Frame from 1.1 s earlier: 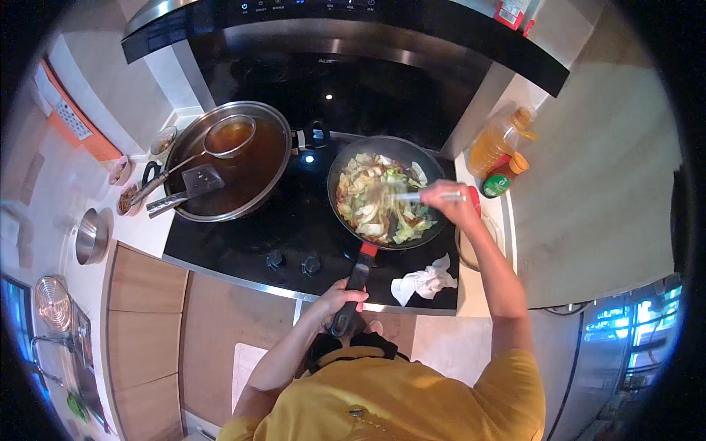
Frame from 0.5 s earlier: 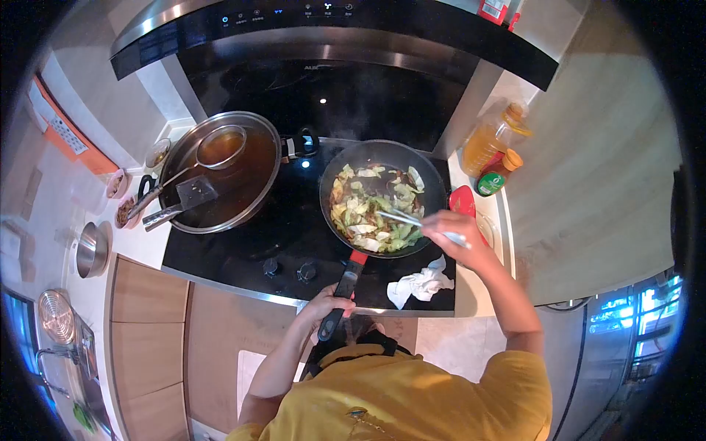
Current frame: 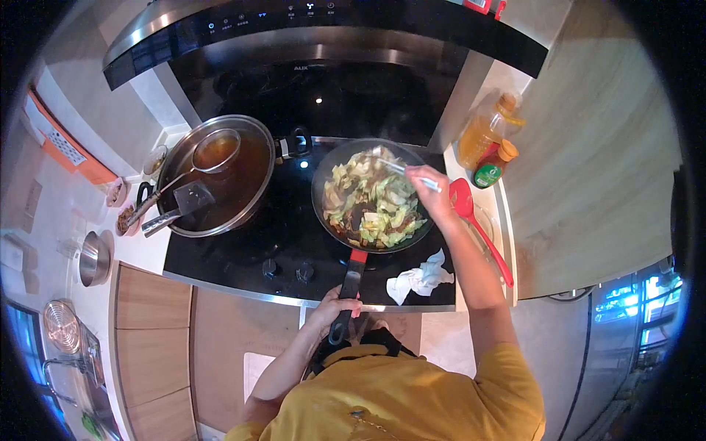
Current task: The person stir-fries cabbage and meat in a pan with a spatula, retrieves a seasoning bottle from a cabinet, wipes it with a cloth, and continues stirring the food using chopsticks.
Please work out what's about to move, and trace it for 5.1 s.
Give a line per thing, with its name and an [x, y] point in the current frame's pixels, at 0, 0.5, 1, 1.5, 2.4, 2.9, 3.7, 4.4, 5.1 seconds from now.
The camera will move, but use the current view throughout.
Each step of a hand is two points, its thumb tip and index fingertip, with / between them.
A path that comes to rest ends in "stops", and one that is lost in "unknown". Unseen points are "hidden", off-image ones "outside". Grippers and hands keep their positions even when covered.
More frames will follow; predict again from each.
white chopsticks: [409, 174] [439, 231] [430, 165] [400, 165] [457, 157] [449, 177] [453, 184] [395, 200] [376, 211]
left hand: [360, 303]/[357, 295] [368, 301]/[364, 293] [373, 298]/[368, 291] [372, 297]/[368, 291] [373, 296]/[369, 290] [373, 296]/[370, 291] [358, 285]/[360, 286] [257, 264]/[259, 263] [262, 265]/[260, 263]
right hand: [410, 175]/[408, 174] [443, 233]/[443, 233] [432, 169]/[429, 167] [398, 163]/[397, 164] [472, 151]/[469, 149] [454, 169]/[451, 166] [456, 178]/[453, 178] [393, 199]/[389, 194] [376, 214]/[373, 210]

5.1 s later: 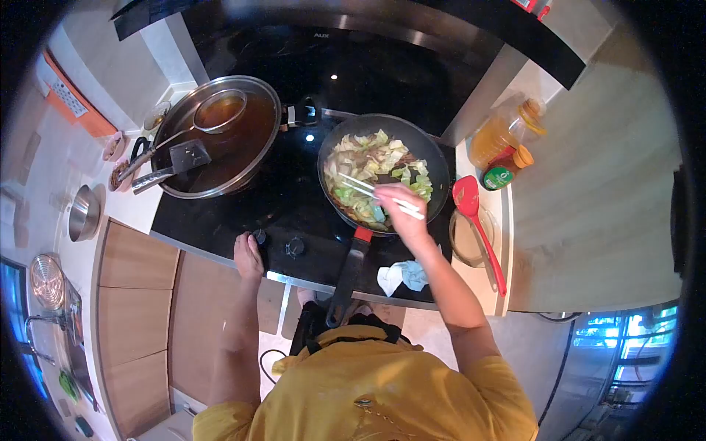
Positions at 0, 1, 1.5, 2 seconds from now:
white chopsticks: [381, 195] [441, 163] [458, 180] [414, 182]
right hand: [380, 198]/[377, 193] [447, 154]/[445, 151] [464, 169]/[460, 166] [427, 174]/[424, 173]

